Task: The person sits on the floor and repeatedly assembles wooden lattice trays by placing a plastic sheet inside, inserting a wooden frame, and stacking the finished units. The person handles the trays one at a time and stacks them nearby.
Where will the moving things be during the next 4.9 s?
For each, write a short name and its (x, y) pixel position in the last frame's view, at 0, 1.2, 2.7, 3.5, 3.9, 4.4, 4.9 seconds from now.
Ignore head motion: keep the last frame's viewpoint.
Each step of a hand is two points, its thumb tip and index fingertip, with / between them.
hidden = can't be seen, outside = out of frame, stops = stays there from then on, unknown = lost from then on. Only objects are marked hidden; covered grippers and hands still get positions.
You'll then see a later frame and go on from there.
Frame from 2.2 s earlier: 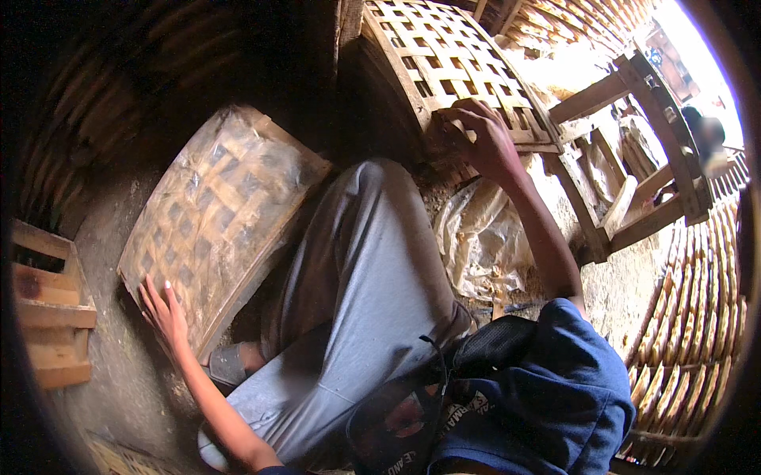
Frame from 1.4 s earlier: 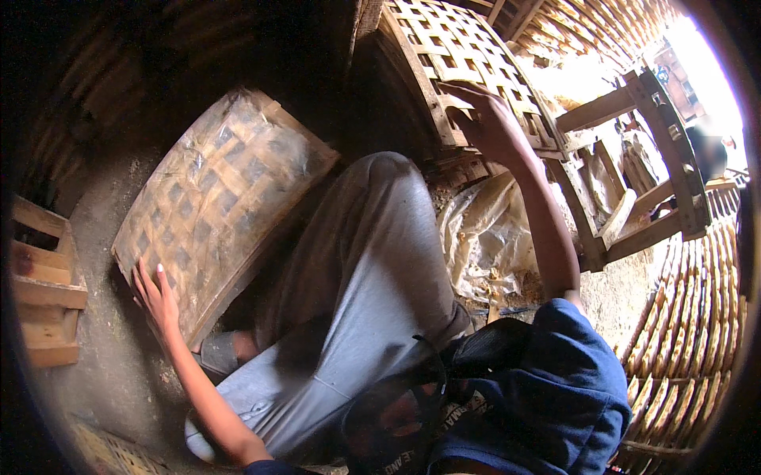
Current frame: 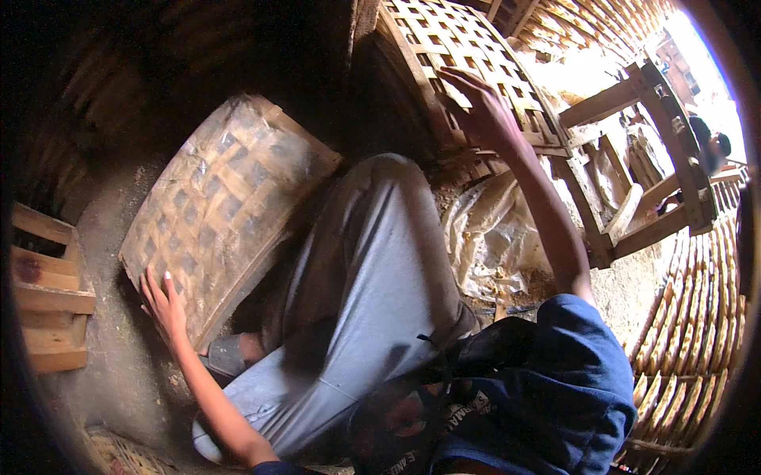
right hand: (454, 95)/(449, 77) (472, 83)/(470, 75) (419, 33)/(416, 29) (422, 34)/(421, 39) (429, 39)/(425, 41) (429, 37)/(417, 33) (426, 37)/(417, 33)

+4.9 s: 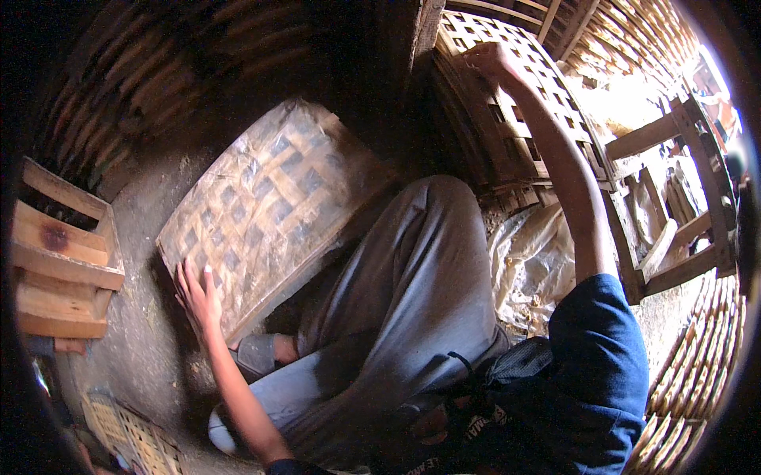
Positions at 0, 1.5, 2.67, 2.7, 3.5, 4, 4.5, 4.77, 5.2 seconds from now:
woven bamboo lattice tray: (521, 90) (521, 90) (521, 90) (521, 90) (615, 37) (618, 36) (621, 48) (643, 61) (513, 181)
right hand: (469, 59)/(460, 53) (474, 64)/(469, 63) (477, 142)/(483, 121) (480, 142)/(487, 121) (645, 201)/(649, 176) (668, 221)/(671, 201) (684, 235)/(687, 221) (690, 219)/(690, 209) (590, 270)/(587, 263)

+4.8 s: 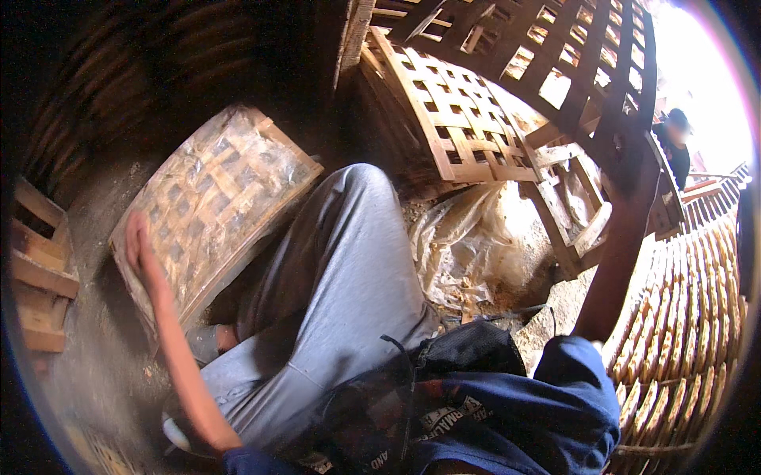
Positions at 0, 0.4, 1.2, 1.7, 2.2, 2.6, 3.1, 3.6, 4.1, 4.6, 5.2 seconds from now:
woven bamboo lattice tray: (553, 47) (426, 166) (413, 163) (388, 160) (383, 167) (385, 170) (397, 163) (396, 154) (399, 161) (406, 155) (400, 150)
left hand: (141, 227)/(131, 210) (308, 211)/(307, 209) (331, 233)/(321, 233) (334, 236)/(318, 227) (333, 233)/(326, 235) (332, 231)/(322, 227) (332, 235)/(317, 229) stops
right hand: (609, 179)/(609, 170) (515, 242)/(512, 238) (376, 175)/(363, 149) (364, 184)/(355, 155) (360, 174)/(356, 161) (359, 166)/(354, 162) (373, 140)/(368, 129) (371, 126)/(369, 109) (374, 120)/(367, 113) (378, 108)/(381, 102) (371, 105)/(365, 92)

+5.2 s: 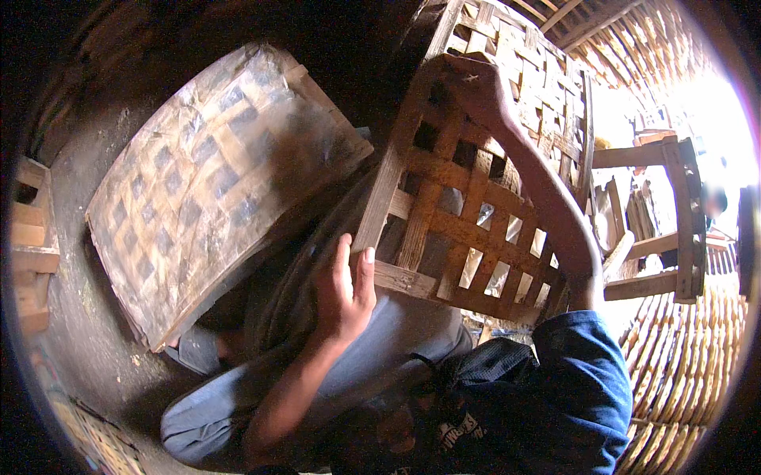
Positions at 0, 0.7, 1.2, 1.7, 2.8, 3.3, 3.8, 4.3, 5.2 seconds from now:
woven bamboo lattice tray: (490, 160) (481, 161) (486, 157) (492, 151) (489, 147) (487, 150) (490, 150) (506, 154) (492, 154)
right hand: (443, 79)/(437, 60) (433, 82)/(434, 68) (448, 85)/(448, 76) (454, 57)/(454, 38) (454, 29)/(460, 17) (450, 31)/(450, 30) (452, 32)/(455, 29) (471, 56)/(470, 48) (434, 82)/(429, 76)

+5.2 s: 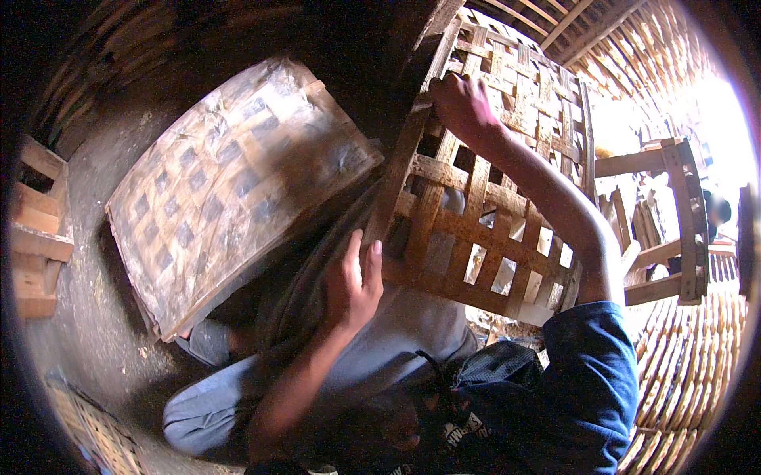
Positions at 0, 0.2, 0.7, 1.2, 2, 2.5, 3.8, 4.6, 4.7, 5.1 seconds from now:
woven bamboo lattice tray: (490, 160) (490, 162) (480, 163) (495, 168) (491, 173) (496, 178) (484, 184) (486, 188) stops
left hand: (377, 246)/(359, 232) (378, 245)/(360, 231) (376, 247)/(354, 231) (387, 244)/(367, 228) (386, 246)/(364, 229) (386, 245)/(365, 230) (376, 241)/(357, 229) (381, 241)/(372, 224) stops
right hand: (438, 97)/(433, 91) (434, 95)/(426, 87) (434, 103)/(438, 92) (444, 128)/(450, 117) (439, 142)/(436, 133) (441, 159)/(434, 145) (412, 173)/(411, 166) (408, 219)/(409, 203) (412, 217)/(409, 202) (411, 211)/(407, 202)

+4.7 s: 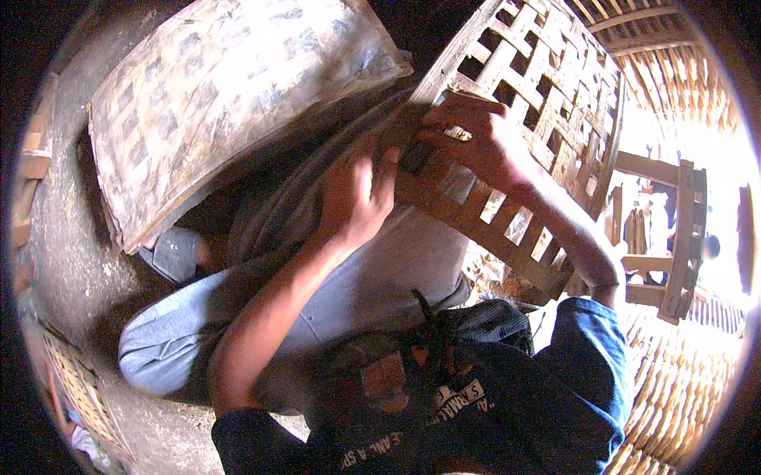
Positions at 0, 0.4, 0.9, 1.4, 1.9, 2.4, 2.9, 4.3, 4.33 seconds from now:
right hand: (433, 138)/(433, 123) (434, 132)/(432, 120) (449, 129)/(446, 119) (436, 156)/(426, 129) (483, 125)/(478, 107) (429, 141)/(430, 127) (421, 140)/(427, 128) (428, 147)/(424, 131) (426, 147)/(423, 131)

